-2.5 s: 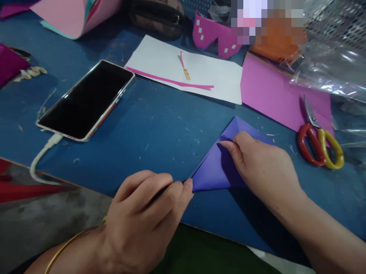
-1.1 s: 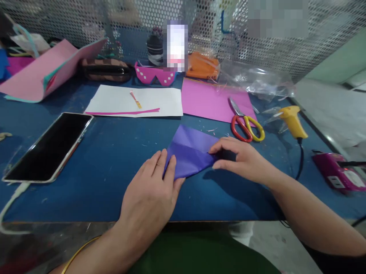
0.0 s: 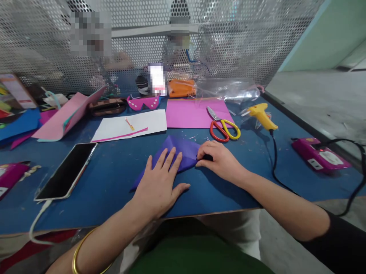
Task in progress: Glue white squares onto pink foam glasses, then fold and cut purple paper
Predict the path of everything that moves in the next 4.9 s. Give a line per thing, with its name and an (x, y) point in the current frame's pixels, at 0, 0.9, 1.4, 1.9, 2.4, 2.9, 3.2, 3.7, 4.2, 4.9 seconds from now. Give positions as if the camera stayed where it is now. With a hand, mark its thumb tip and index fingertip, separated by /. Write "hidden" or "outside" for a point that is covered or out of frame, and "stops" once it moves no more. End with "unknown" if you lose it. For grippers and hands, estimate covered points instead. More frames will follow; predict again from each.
purple paper sheet: (177, 155) (183, 153) (185, 152) (185, 150) (185, 152) (185, 152) (185, 153) (174, 151) (171, 158) (169, 159)
left hand: (188, 181)/(182, 154) (189, 163)/(186, 160) (189, 163)/(184, 159) (187, 162)/(180, 157) (187, 165)/(181, 158) (188, 162)/(181, 158) (187, 157)/(182, 157) (189, 169)/(189, 159) (201, 211)/(192, 169) (191, 219)/(183, 173)
right hand: (194, 163)/(199, 162) (197, 164)/(197, 161) (197, 162)/(199, 162) (197, 159)/(200, 161) (205, 156)/(204, 157) (196, 161)/(198, 162) (196, 159)/(199, 161) (197, 160)/(200, 162) (197, 160)/(201, 164) (191, 159)/(197, 162)

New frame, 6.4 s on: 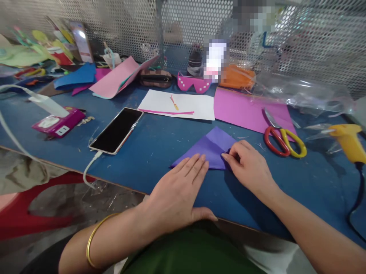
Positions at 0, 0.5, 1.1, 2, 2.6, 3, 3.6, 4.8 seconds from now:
purple paper sheet: (210, 150) (209, 151) (210, 152) (210, 151) (212, 148) (212, 148) (220, 150) (218, 149)
left hand: (218, 219)/(208, 164) (201, 197)/(188, 164) (182, 189)/(178, 167) (203, 201)/(196, 166) (215, 197)/(204, 165) (221, 196)/(208, 164) (207, 190)/(210, 165) (207, 190)/(210, 164)
right hand: (224, 154)/(234, 161) (224, 153)/(233, 161) (224, 154)/(234, 160) (224, 153)/(234, 159) (224, 152)/(234, 158) (223, 151)/(230, 157) (215, 187)/(210, 166) (234, 184)/(234, 162)

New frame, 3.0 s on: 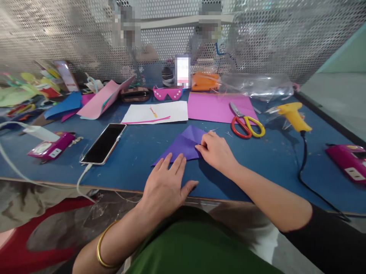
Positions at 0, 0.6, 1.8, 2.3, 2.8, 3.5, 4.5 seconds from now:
left hand: (196, 181)/(185, 158) (185, 179)/(186, 158) (185, 179)/(186, 157) (184, 180)/(186, 158) (184, 180)/(186, 158) (185, 179)/(189, 159) (143, 175)/(141, 154)
right hand: (198, 145)/(203, 149) (191, 176)/(186, 160) (207, 170)/(206, 153) (220, 169)/(217, 154) (214, 168)/(210, 154) (197, 174)/(193, 158) (200, 158)/(195, 160)

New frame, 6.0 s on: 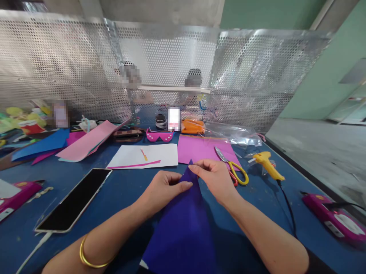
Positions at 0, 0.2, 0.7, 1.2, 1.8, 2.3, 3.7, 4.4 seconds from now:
purple paper sheet: (182, 227) (183, 228) (181, 233) (182, 231) (183, 233) (183, 233) (183, 223) (173, 201)
left hand: (194, 183)/(190, 192) (196, 184)/(191, 195) (197, 188)/(193, 201) (197, 189)/(194, 199) (199, 191)/(194, 202) (198, 190)/(192, 202) (191, 178)/(190, 185) (175, 161)/(174, 165)
right hand: (189, 165)/(191, 172) (190, 167)/(193, 175) (192, 167)/(193, 173) (195, 162)/(194, 171) (195, 167)/(197, 172) (193, 168)/(199, 175) (188, 174)/(194, 179) (185, 183)/(191, 189)

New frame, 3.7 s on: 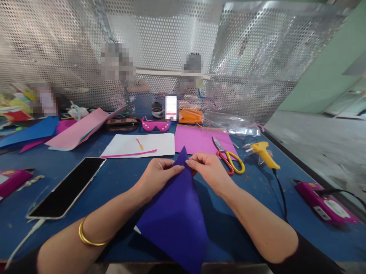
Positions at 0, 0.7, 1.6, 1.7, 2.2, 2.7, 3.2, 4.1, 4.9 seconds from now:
purple paper sheet: (177, 209) (168, 189) (161, 170) (160, 166) (169, 152) (176, 147) (176, 150) (182, 142) (165, 154)
left hand: (187, 167)/(186, 173) (170, 150)/(169, 153) (155, 141)/(153, 143) (152, 141)/(151, 144) (152, 135)/(161, 142) (158, 146)/(161, 144) (155, 141)/(159, 142) (144, 131)/(145, 136) (160, 144)/(161, 141)
right hand: (184, 162)/(189, 168) (180, 171)/(186, 177) (182, 168)/(183, 164) (179, 174)/(184, 155) (184, 164)/(181, 165) (195, 152)/(188, 157) (195, 154)/(190, 160) (198, 149)/(195, 152) (199, 159)/(194, 149)

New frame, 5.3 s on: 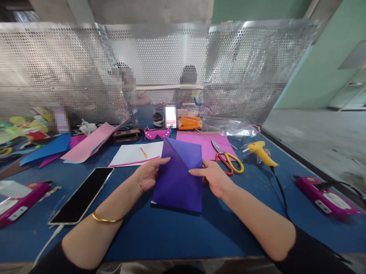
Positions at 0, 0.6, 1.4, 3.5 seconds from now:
purple paper sheet: (179, 177) (182, 179) (165, 170) (165, 180)
scissors with red and yellow handles: (225, 158) (225, 158) (222, 161) (211, 237)
left hand: (175, 163)/(176, 161) (180, 170)/(181, 168) (164, 163)/(163, 159) (162, 170)/(162, 161)
right hand: (187, 173)/(188, 165) (189, 167)/(189, 162) (225, 169)/(224, 157) outside/(202, 223)

